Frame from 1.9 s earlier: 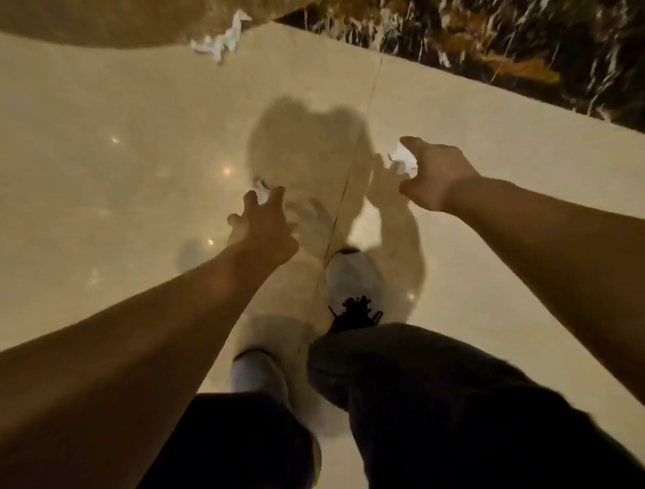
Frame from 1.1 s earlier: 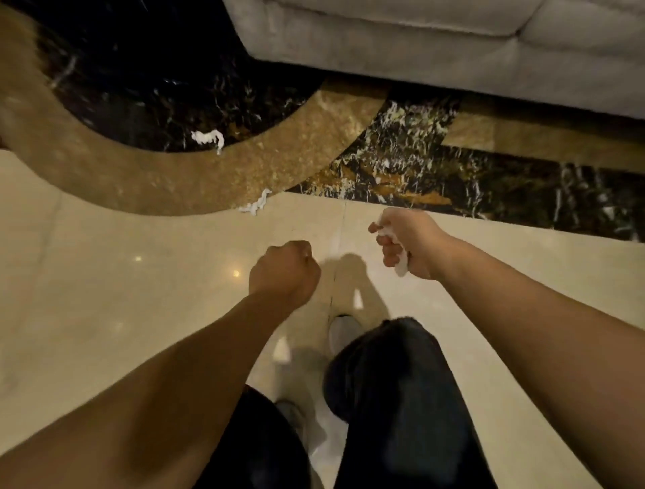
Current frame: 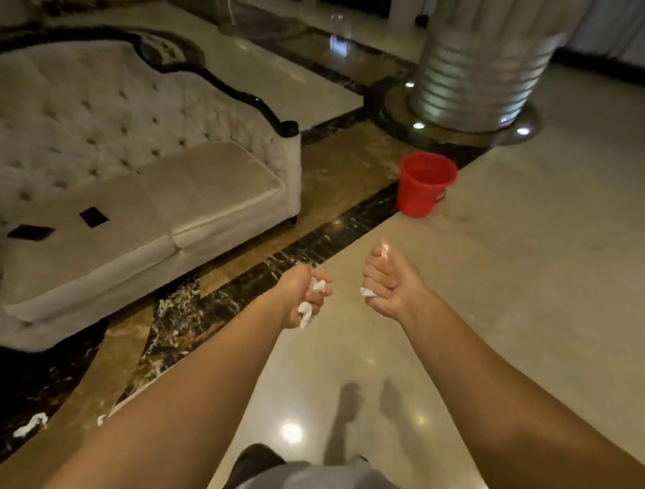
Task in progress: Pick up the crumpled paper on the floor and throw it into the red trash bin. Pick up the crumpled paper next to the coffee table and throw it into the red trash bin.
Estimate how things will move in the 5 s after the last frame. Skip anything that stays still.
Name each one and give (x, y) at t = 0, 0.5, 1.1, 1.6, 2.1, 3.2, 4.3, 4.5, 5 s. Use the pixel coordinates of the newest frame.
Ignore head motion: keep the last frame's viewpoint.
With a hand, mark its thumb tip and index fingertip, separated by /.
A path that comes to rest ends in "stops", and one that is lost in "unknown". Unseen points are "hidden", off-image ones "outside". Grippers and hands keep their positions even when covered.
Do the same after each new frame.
small crumpled white paper: (309, 305) (460, 209) (478, 108) (473, 90) (471, 83) hidden hidden hidden hidden
crumpled white paper: (371, 288) (499, 192) (509, 102) (493, 94) (478, 98) hidden hidden hidden hidden
left hand: (315, 277)/(329, 281) (453, 202)/(466, 189) (488, 107)/(486, 106) (475, 85)/(475, 89) (460, 81)/(470, 74) (430, 127)/(417, 135) (216, 251)/(209, 271) (156, 287)/(150, 307) (8, 348)/(0, 372)
right hand: (377, 239)/(379, 256) (527, 163)/(533, 179) (514, 82)/(507, 95) (502, 77)/(490, 83) (481, 77)/(479, 93) (425, 108)/(411, 109) (199, 226)/(191, 230) (130, 255)/(121, 258) outside

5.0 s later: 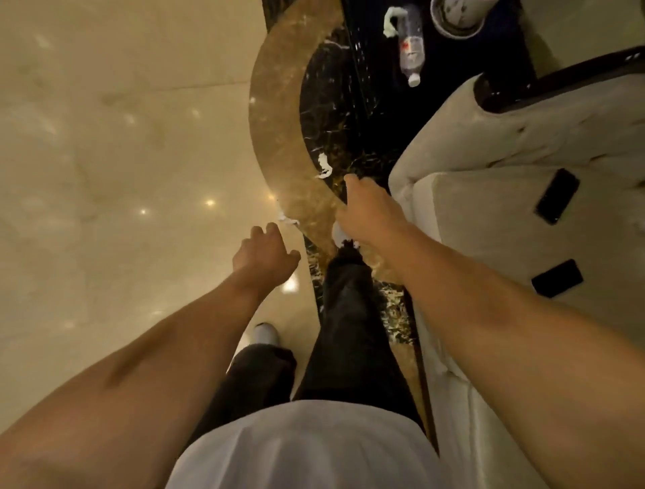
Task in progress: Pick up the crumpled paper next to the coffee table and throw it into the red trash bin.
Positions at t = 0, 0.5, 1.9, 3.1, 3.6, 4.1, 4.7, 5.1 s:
twisted white paper: (288, 220) (288, 220) hidden hidden hidden hidden outside hidden
twisted white paper: (324, 166) (324, 166) (310, 65) hidden hidden hidden outside hidden
left hand: (296, 250)/(273, 236) (308, 210)/(292, 199) (291, 81)/(307, 101) unknown
right hand: (339, 206)/(348, 177) (328, 175)/(324, 162) (298, 67)/(303, 82) unknown

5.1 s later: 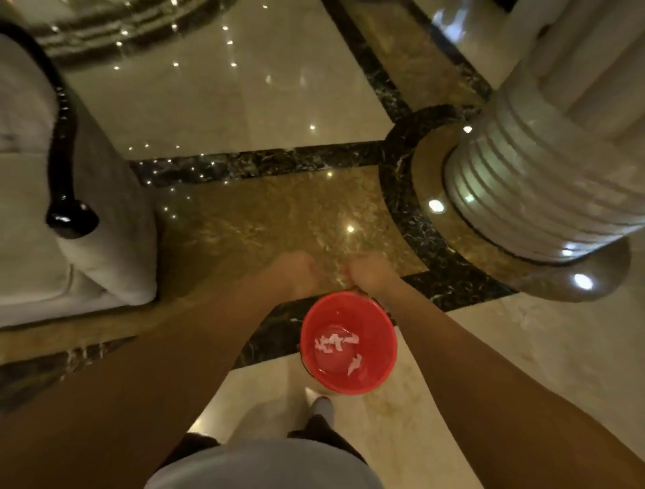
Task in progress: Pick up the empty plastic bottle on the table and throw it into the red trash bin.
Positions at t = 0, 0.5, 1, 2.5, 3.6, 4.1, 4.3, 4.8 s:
left hand: (321, 275)/(314, 286) outside outside outside outside unknown
right hand: (345, 262)/(341, 275) (13, 259)/(20, 266) outside outside outside unknown

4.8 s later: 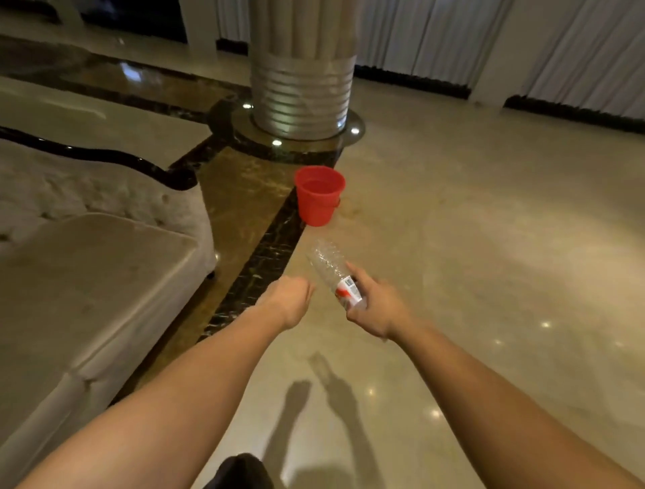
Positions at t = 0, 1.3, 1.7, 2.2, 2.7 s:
curled crumpled white paper: hidden (318, 142) (313, 167) (313, 180) hidden
empty clear plastic bottle: (339, 276) (331, 136) (329, 163) (322, 178) (322, 161)
left hand: (311, 286)/(304, 299) (322, 139)/(319, 143) (318, 165)/(311, 164) (312, 184)/(310, 182) (318, 162)/(316, 161)
right hand: (347, 305)/(347, 258) (331, 135)/(338, 138) (329, 162)/(335, 165) (322, 176)/(327, 183) (325, 161)/(323, 164)

